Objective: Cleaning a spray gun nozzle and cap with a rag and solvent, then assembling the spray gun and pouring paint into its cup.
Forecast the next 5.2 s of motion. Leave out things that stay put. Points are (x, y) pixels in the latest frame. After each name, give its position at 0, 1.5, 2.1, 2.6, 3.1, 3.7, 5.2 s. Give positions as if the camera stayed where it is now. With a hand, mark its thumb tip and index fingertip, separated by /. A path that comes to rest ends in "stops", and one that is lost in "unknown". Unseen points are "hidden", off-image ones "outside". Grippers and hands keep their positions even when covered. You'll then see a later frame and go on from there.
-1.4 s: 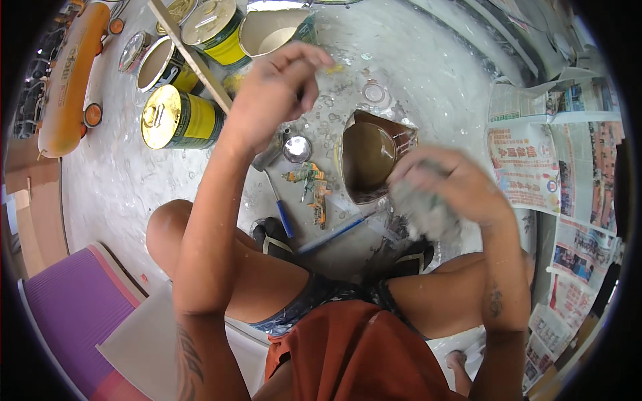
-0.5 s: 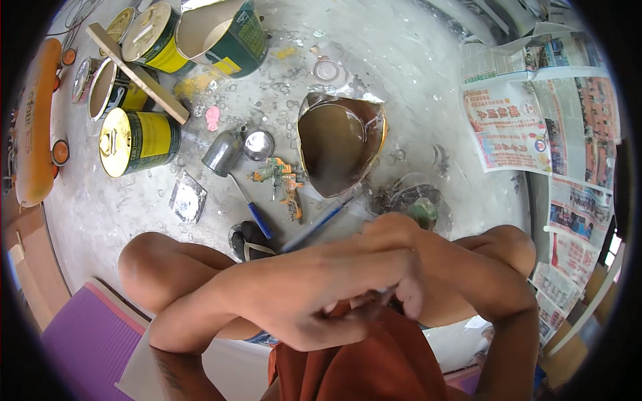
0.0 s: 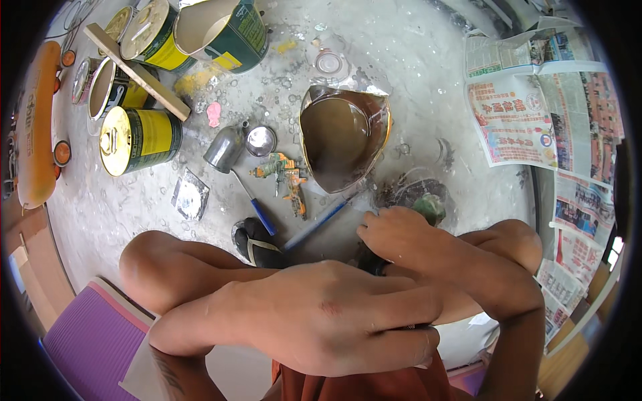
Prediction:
grey-green crumpled rag: (428, 210) (278, 64) stops
orange and green spray gun: (287, 177) (287, 177) (287, 177) (280, 179) (235, 208) (526, 234) (469, 243)
silver spray gun air cap: hidden hidden hidden (157, 127) (127, 101) (312, 85) (311, 119)
left hand: (404, 356)/(403, 342) (338, 221)/(343, 213) (242, 196)/(246, 191) (163, 125)/(156, 110) (116, 116)/(132, 71) (272, 87)/(312, 28) (312, 148)/(325, 88)
right hand: (379, 239)/(376, 233) (348, 142)/(358, 148) (311, 214)/(321, 201) (290, 191)/(304, 182) (262, 198)/(267, 197) (460, 217)/(481, 152) (428, 208)/(413, 143)

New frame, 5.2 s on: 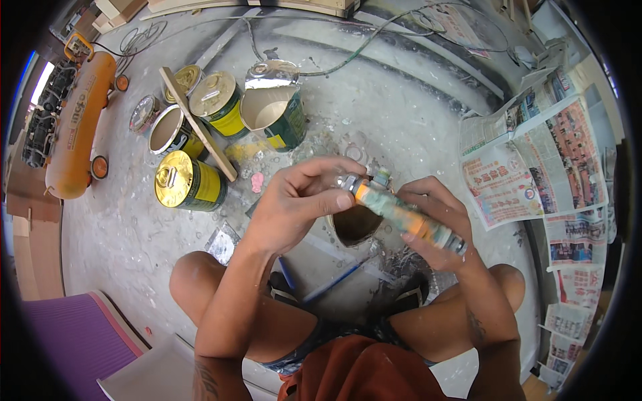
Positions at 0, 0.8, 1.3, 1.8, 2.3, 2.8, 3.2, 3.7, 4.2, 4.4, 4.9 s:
orange and green spray gun: (403, 214) (404, 183) (403, 186) (408, 179) (403, 183) (401, 184) (403, 184) (406, 183) (404, 193) (409, 181) (395, 181)
silver spray gun air cap: (347, 184) (348, 167) (341, 174) (349, 161) (342, 172) (341, 174) (339, 176) (341, 166) (347, 190) (347, 180) (341, 179)
left hand: (348, 195)/(353, 171) (349, 172)/(339, 135) (342, 183)/(340, 147) (342, 171)/(339, 141) (346, 189)/(346, 150) (347, 193)/(339, 132) (336, 182)/(342, 161) (333, 169)/(344, 159) (337, 208)/(353, 190) (325, 174)/(340, 149) (326, 182)/(343, 184)
right hand: (404, 230)/(394, 197) (409, 200)/(380, 190) (405, 202)/(379, 197) (411, 189)/(391, 201) (404, 195)/(384, 205) (402, 196)/(386, 204) (404, 197)/(386, 204) (401, 204)/(395, 203) (414, 191)/(387, 220) (417, 190)/(387, 215) (410, 193)/(378, 212)

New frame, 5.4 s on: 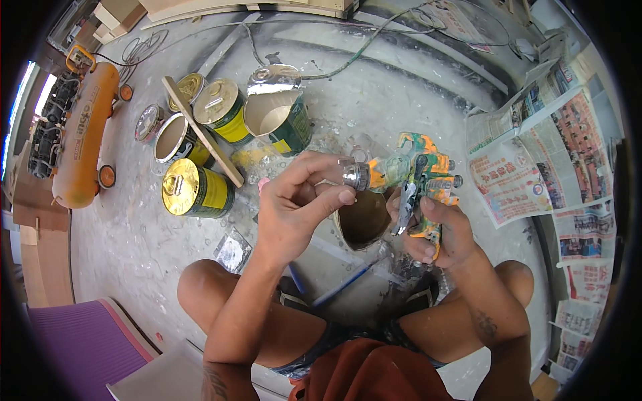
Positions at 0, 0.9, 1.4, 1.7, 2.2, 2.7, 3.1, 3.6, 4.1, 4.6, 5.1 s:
orange and green spray gun: (416, 180) (417, 197) (416, 199) (418, 200) (425, 194) (431, 204) (410, 205) (424, 171) (397, 178) (345, 189) (267, 169)
silver spray gun air cap: (355, 176) (380, 201) (381, 206) (381, 207) (375, 199) (367, 172) (369, 163) (399, 126) (380, 126) (343, 137) hidden
metal paint cup: hidden (247, 218) (247, 218) (247, 218) (247, 218) (262, 213) (267, 212) (325, 204) (368, 226) (346, 253) (325, 277)
left hand: (343, 187)/(343, 159) (382, 219)/(369, 181) (387, 230)/(367, 195) (386, 231)/(367, 195) (373, 224)/(362, 175) (281, 204)/(288, 197) (282, 212)/(271, 190) (337, 230)/(326, 171) (399, 254)/(365, 177) (385, 219)/(357, 183) (258, 157)/(278, 141)
right hand: (426, 197)/(394, 200) (435, 208)/(417, 239) (439, 212)/(399, 240) (443, 216)/(414, 247) (444, 219)/(406, 240) (421, 240)/(404, 211) (408, 239)/(406, 200) (390, 203)/(401, 173) (377, 201)/(392, 171) (361, 220)/(367, 165) (340, 257)/(348, 194)

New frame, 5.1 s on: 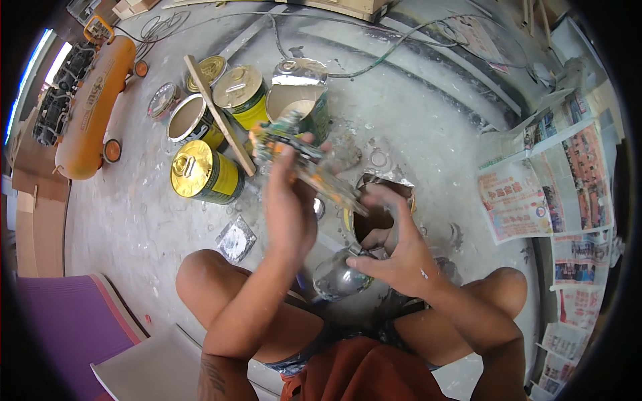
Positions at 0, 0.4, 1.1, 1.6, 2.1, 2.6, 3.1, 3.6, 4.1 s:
orange and green spray gun: (296, 160) (317, 168) (399, 208) (398, 215) (399, 221) (398, 224) (398, 226) (400, 230) (398, 223)
silver spray gun air cap: hidden hidden (413, 161) (416, 171) hidden hidden hidden hidden (414, 190)
metal paint cup: (342, 275) (403, 229) (438, 251) (423, 256) (422, 260) (433, 260) (428, 262) (424, 275) (444, 245)
left hand: (290, 148)/(309, 134) (312, 168)/(329, 141) (389, 241)/(393, 182) (380, 249)/(393, 192) (389, 250)/(398, 200) (401, 279)/(394, 202) (404, 276)/(397, 208) (405, 278)/(399, 213) (406, 271)/(394, 206)
right hand: (359, 256)/(373, 195) (421, 179)/(421, 165) (437, 181)/(427, 178) (430, 201)/(420, 190) (433, 199)/(422, 201) (434, 197)/(421, 204) (423, 219)/(421, 216) (422, 218)/(417, 226) (433, 210)/(421, 203)

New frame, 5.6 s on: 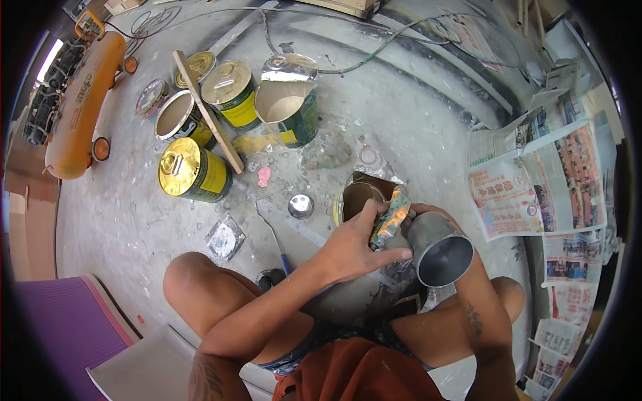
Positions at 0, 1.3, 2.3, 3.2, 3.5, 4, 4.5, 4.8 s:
orange and green spray gun: (390, 218) (396, 233) (376, 223) (373, 218) (373, 217) (368, 214) (369, 214) (377, 229)
silver spray gun air cap: hidden (394, 193) (380, 190) (377, 185) (375, 187) (371, 184) (370, 181) (391, 198)
metal paint cup: (437, 248) (402, 159) (400, 182) (397, 187) (399, 197) (404, 205) (407, 199) (399, 182)
left hand: (407, 251)/(383, 208) (412, 263)/(399, 207) (396, 248)/(382, 187) (395, 240)/(377, 183) (399, 242)/(377, 188) (395, 237)/(375, 187) (395, 236)/(376, 183) (391, 247)/(384, 184)
right hand: (412, 215)/(405, 215) (420, 192)/(409, 195) (403, 202)/(407, 193) (402, 206)/(402, 190) (399, 210)/(402, 198) (397, 204)/(398, 190) (397, 207)/(401, 181) (433, 166)/(413, 165)

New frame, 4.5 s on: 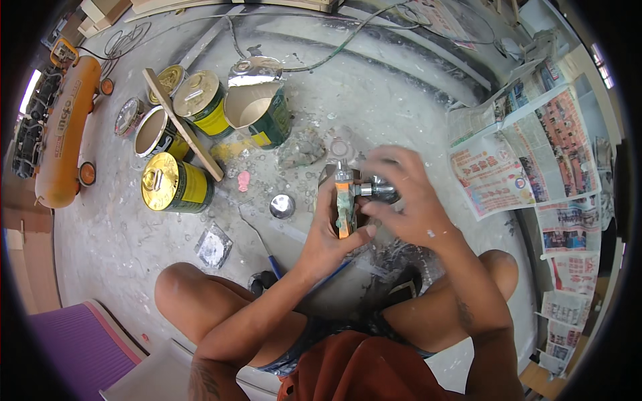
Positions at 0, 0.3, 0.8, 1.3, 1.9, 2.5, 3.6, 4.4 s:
orange and green spray gun: (344, 207) (354, 221) (339, 199) (330, 225) (319, 239) (327, 244) (346, 210) (354, 190)
silver spray gun air cap: (342, 173) (364, 188) (341, 163) hidden hidden hidden (349, 163) (354, 145)
metal paint cup: (382, 187) (373, 171) (397, 153) (348, 167) (315, 196) (318, 193) (432, 222) (430, 165)
left hand: (373, 227)/(350, 175) (371, 238)/(356, 174) (371, 219)/(351, 174) (337, 223)/(338, 197) (312, 205)/(321, 201) (334, 226)/(335, 219) (358, 238)/(334, 164) (361, 226)/(336, 154)
right hand: (372, 197)/(374, 169) (407, 151)/(388, 152) (383, 212)/(414, 127) (365, 207)/(371, 172) (359, 216)/(364, 185) (358, 216)/(362, 173) (368, 188)/(374, 178) (374, 189)/(380, 151)

